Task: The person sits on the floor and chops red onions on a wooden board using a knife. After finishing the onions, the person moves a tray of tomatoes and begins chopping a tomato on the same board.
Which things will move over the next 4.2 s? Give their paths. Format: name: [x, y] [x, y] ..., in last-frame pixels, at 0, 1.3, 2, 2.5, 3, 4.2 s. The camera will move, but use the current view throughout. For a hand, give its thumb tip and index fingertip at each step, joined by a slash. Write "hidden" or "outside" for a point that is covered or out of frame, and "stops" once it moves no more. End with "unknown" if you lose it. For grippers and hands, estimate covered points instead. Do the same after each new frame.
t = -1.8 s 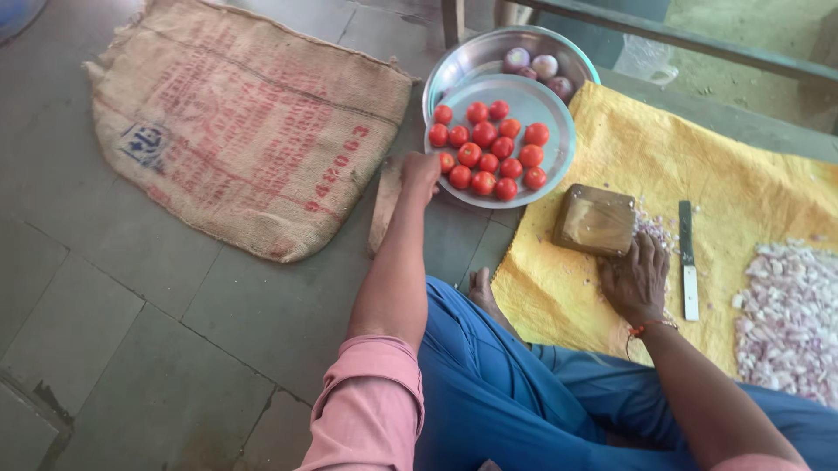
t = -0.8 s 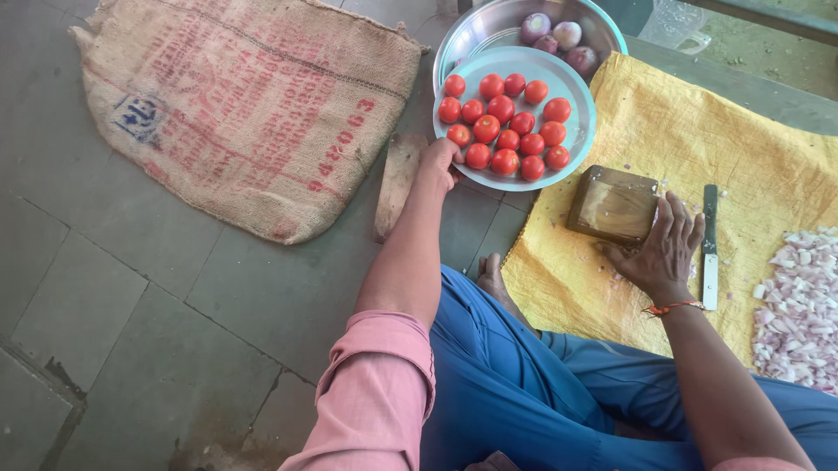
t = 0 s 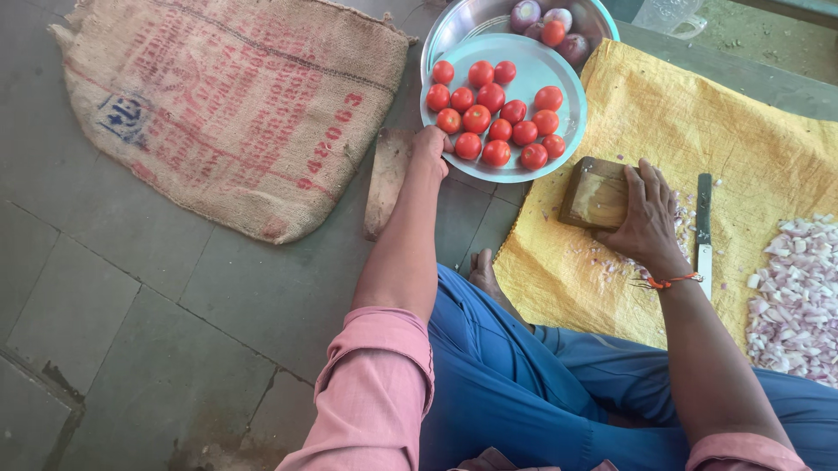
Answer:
round metal plate: [504, 107] [473, 91] [398, 154] [273, 214] [85, 242] [500, 178]
batch of red tomatoes: [495, 114] [546, 61] [525, 65] stops
left hand: [447, 142]/[445, 132] [423, 88]/[426, 99] [267, 203]/[309, 205] [166, 323]/[210, 329] outside/[76, 396] [435, 177]/[440, 219]
right hand: [594, 237]/[628, 168] [526, 184]/[568, 132] [308, 326]/[285, 216] [238, 230]/[271, 145] [460, 190]/[474, 141] [610, 203]/[623, 159]

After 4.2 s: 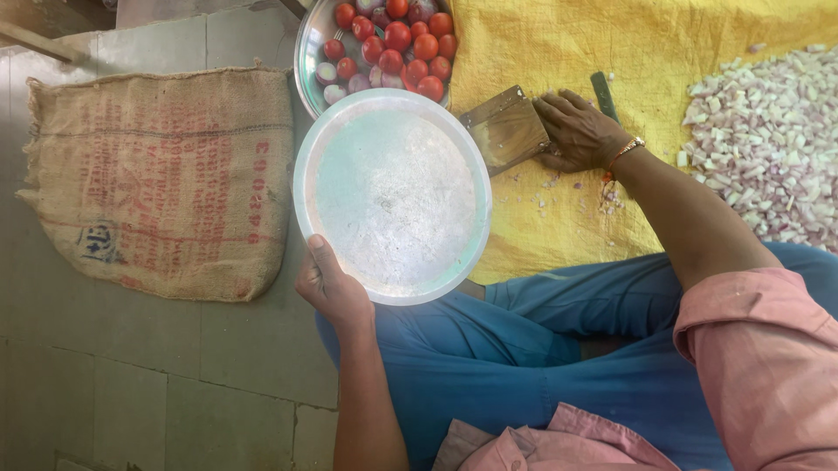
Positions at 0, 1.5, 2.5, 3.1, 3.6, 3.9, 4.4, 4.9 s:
round metal plate: [393, 196] [371, 203] [496, 195] [506, 196] stops
square wooden cutting block: [504, 130] [533, 197] [490, 200] [497, 201] stops
knife with white handle: [609, 115] [609, 115] [609, 115] [611, 151] [631, 126] [679, 80] [622, 135] [623, 205]
left hand: [310, 237]/[340, 270] [296, 259]/[322, 243] [451, 223]/[421, 204] [631, 364]/[621, 288] [648, 344]/[643, 262] [642, 344]/[624, 269] [602, 187]/[611, 179] [634, 139]/[647, 153]
right hand: [536, 158]/[533, 107] [536, 226]/[511, 170] [497, 197]/[508, 136] [611, 165]/[632, 158] [628, 163]/[635, 162] [680, 122]/[686, 109] [627, 179]/[609, 175] [626, 256]/[613, 253]

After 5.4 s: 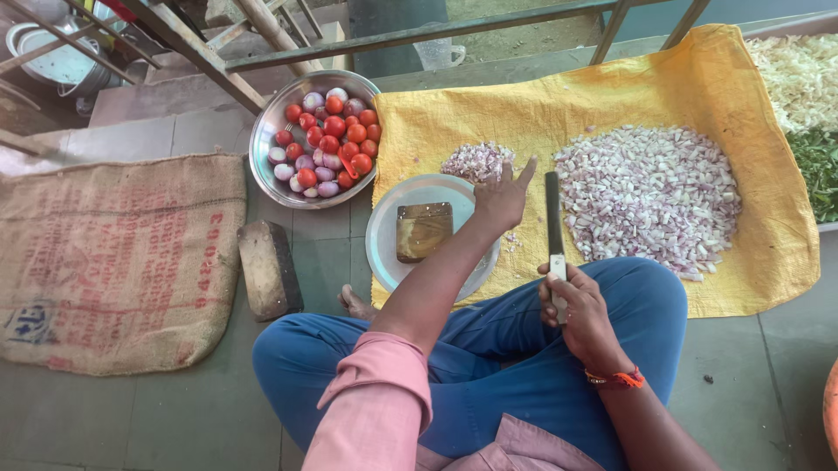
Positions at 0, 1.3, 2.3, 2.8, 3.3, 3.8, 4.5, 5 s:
square wooden cutting block: [424, 232] [411, 211] stops
knife with white handle: [555, 246] [478, 209] [462, 177] [458, 189] [454, 211] [463, 224] [444, 194] [434, 200]
single red tomato: hidden hidden hidden [300, 173] [267, 385] [287, 274] [410, 208] [408, 206]
left hand: [520, 200]/[526, 169] [447, 220]/[435, 207] [351, 102]/[353, 88] [286, 140]/[300, 161] [256, 350]/[279, 350] [314, 247]/[322, 248] [426, 208]/[412, 193] [416, 219]/[401, 192]
right hand: [552, 276]/[541, 272] [472, 215]/[473, 215] [470, 201]/[470, 199] [464, 209]/[464, 204] [461, 228]/[462, 226] [463, 240]/[466, 235] [452, 200]/[444, 209] [440, 219]/[443, 226]

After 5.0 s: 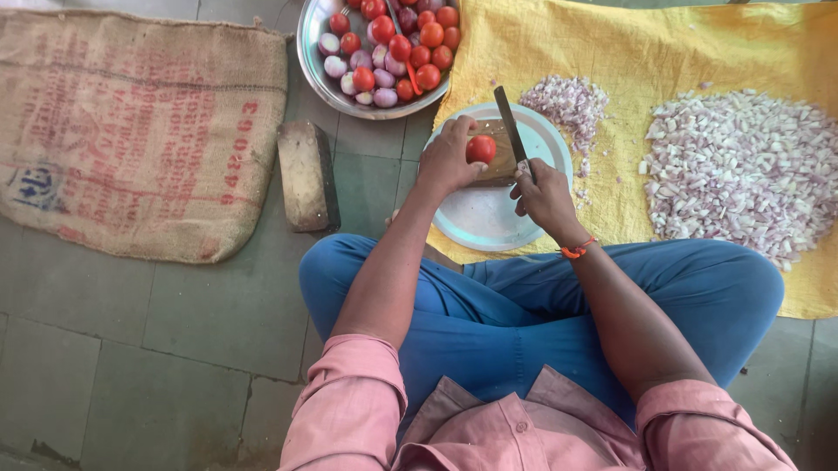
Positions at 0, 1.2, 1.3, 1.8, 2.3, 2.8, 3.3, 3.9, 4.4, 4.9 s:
knife with white handle: [517, 149] [495, 167] [497, 180] [503, 158] [507, 180] [505, 169] [500, 157] [503, 170] stops
single red tomato: [481, 149] [487, 143] [487, 148] [490, 154] [490, 151] [493, 151] [496, 152] stops
red tomato half: hidden hidden [501, 147] [532, 153] stops
left hand: [486, 166]/[476, 132] [489, 152]/[484, 138] [490, 153]/[484, 139] [488, 160]/[490, 146] [491, 155]/[491, 141] [487, 157]/[506, 139] [488, 152]/[488, 146] [486, 152]/[498, 126] [484, 152]/[486, 150] [493, 154]/[492, 147]
right hand: [517, 172]/[515, 181] [496, 198]/[506, 190] [495, 200]/[508, 198] [504, 184]/[514, 184] [507, 202]/[521, 203] [508, 198]/[520, 200] [502, 189]/[513, 188] [505, 195]/[518, 196] [499, 198]/[511, 195] [498, 194]/[509, 192]

